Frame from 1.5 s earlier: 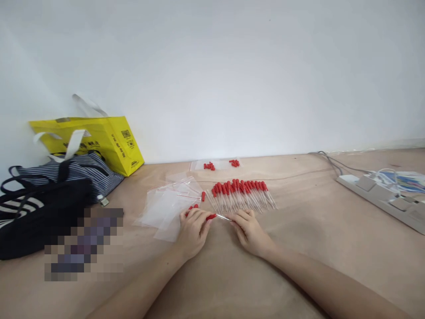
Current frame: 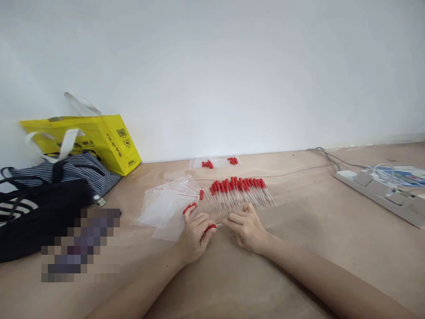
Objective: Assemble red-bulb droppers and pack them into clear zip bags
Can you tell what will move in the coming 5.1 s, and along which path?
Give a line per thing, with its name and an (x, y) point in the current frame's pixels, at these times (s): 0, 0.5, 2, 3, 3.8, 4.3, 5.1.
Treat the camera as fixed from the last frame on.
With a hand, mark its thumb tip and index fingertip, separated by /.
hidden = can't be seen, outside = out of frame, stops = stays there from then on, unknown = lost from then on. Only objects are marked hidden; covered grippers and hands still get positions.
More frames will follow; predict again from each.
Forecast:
red dropper bulb: (193, 205) (193, 205) (193, 203) (211, 217) (213, 229) (215, 232) (217, 233)
clear dropper tube: hidden hidden hidden (226, 216) (224, 229) (225, 231) (224, 233)
left hand: (213, 226)/(215, 232) (213, 221)/(216, 223) (189, 206)/(196, 197) (212, 220)/(207, 220) (214, 227)/(217, 231) (215, 230)/(219, 233) (218, 232)/(220, 235)
right hand: (234, 226)/(224, 226) (231, 223)/(220, 221) (212, 196)/(211, 198) (236, 221)/(230, 222) (237, 229)/(230, 229) (239, 230)/(231, 231) (230, 233)/(226, 235)

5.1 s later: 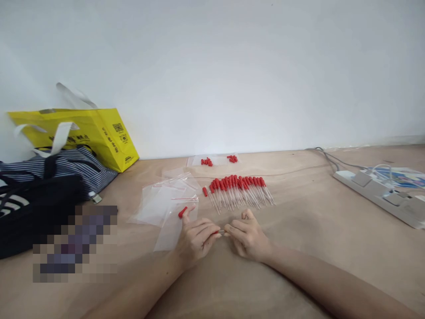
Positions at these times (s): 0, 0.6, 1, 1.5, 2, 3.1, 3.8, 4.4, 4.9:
clear dropper tube: (224, 232) (229, 203) hidden hidden hidden hidden hidden hidden hidden
red dropper bulb: (183, 212) (183, 212) (183, 212) (187, 203) (195, 210) (212, 221) (214, 227) (206, 220) hidden
left hand: (218, 231)/(220, 234) (197, 210)/(195, 198) (189, 207)/(188, 203) (188, 203)/(191, 201) (197, 210)/(201, 208) (211, 221)/(215, 222) (214, 227)/(216, 233) (210, 221)/(209, 215) (199, 216)/(195, 202)
right hand: (230, 232)/(225, 234) (234, 206)/(229, 202) (225, 192)/(224, 191) (212, 199)/(215, 200) (218, 201)/(220, 202) (234, 227)/(221, 223) (229, 228)/(222, 228) (228, 223)/(224, 223) (214, 198)/(213, 194)

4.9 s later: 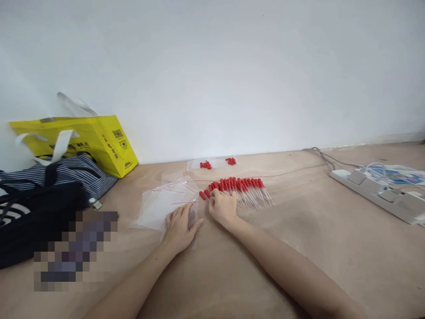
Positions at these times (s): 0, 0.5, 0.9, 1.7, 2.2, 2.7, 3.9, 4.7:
red dropper bulb: (203, 195) (203, 195) (200, 193) (202, 214) (209, 220) (207, 222) (210, 226) (198, 192)
clear dropper tube: hidden hidden hidden (231, 217) (224, 217) (221, 222) (222, 226) (202, 212)
left hand: (199, 219)/(195, 205) (197, 200)/(201, 197) (203, 194)/(202, 195) (202, 215)/(200, 215) (208, 224)/(213, 219) (210, 221)/(212, 223) (211, 224)/(214, 226) (204, 196)/(199, 190)
right hand: (214, 200)/(213, 197) (208, 201)/(210, 201) (210, 196)/(211, 195) (245, 217)/(237, 215) (237, 221)/(232, 223) (234, 228)/(223, 223) (232, 225)/(227, 224) (219, 238)/(216, 225)

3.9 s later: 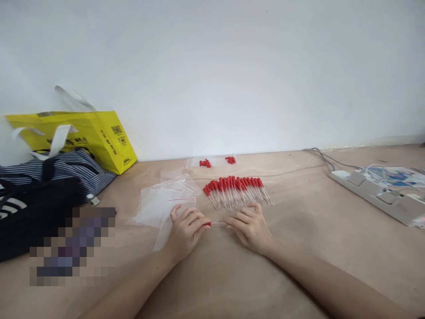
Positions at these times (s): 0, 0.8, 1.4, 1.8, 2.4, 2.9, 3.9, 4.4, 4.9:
red dropper bulb: (208, 224) (196, 190) (201, 185) (202, 184) (201, 188) stops
clear dropper tube: (220, 224) (201, 210) (207, 201) stops
clear zip bag: (169, 226) (169, 226) (169, 226) (169, 226) (182, 223) (208, 245) (211, 239) (231, 237) (231, 238)
left hand: (209, 222)/(212, 224) (203, 194)/(198, 188) (207, 186)/(204, 184) (207, 184)/(204, 180) (189, 224)/(181, 209) (199, 272)/(221, 245) (230, 250)/(233, 249) (218, 231)/(224, 233) (222, 243)/(226, 235)
right hand: (230, 224)/(225, 223) (217, 236)/(214, 224) (224, 229)/(219, 224) (224, 229)/(220, 226) (235, 236)/(227, 227) (237, 237)/(227, 227) (238, 234)/(229, 238) (246, 232)/(231, 215) (232, 266)/(221, 217)

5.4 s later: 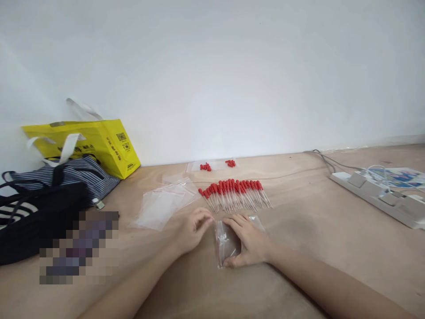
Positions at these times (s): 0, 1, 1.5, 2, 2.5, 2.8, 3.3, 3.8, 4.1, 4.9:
red dropper bulb: (201, 191) (188, 198) (184, 235) (192, 236) (215, 238) (221, 240) (229, 232) (218, 222) stops
clear dropper tube: (209, 203) (199, 206) (201, 238) (208, 237) (229, 238) hidden hidden hidden hidden hidden
clear zip bag: (234, 240) (236, 238) (236, 240) (236, 240) (237, 239) (237, 243) (232, 241) (228, 232) stops
red-bulb dropper: hidden (209, 200) (209, 200) (209, 200) (209, 200) (209, 200) (209, 200) (209, 200) (208, 199) (186, 229)
left hand: (210, 219)/(215, 222) (184, 198)/(190, 200) (177, 238)/(187, 235) (185, 240)/(195, 236) (216, 244)/(218, 239) (215, 244)/(220, 242) (222, 233)/(214, 226) (205, 214)/(213, 214) (205, 202)/(210, 201) (182, 228)/(180, 233)
right hand: (227, 270)/(220, 226) (226, 266)/(220, 224) (226, 263)/(221, 229) (226, 263)/(222, 229) (225, 259)/(222, 227) (231, 276)/(221, 227) (228, 268)/(220, 221) (241, 259)/(228, 229) stops

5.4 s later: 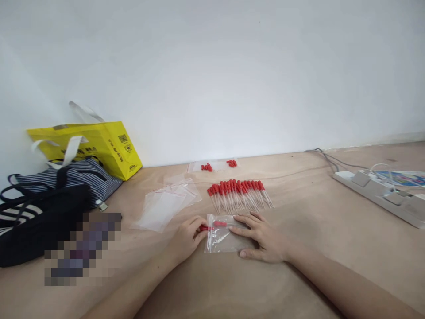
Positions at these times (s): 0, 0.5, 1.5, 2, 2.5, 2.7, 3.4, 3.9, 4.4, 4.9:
red-bulb dropper: (209, 229) (226, 227) stops
red-bulb dropper: (212, 198) (212, 198) (207, 193) (186, 228) (187, 227) (199, 231) (227, 234) stops
red-bulb dropper: hidden hidden hidden hidden hidden (215, 195) (215, 195) (214, 192) (196, 199) (189, 232)
left hand: (207, 231)/(209, 231) (212, 229)/(211, 228) (197, 187)/(205, 187) (169, 229)/(177, 225) (169, 228)/(177, 225) (185, 235)/(191, 232) (212, 235)/(210, 229) (216, 183)/(214, 180) (194, 189)/(191, 192) (181, 229)/(176, 229)

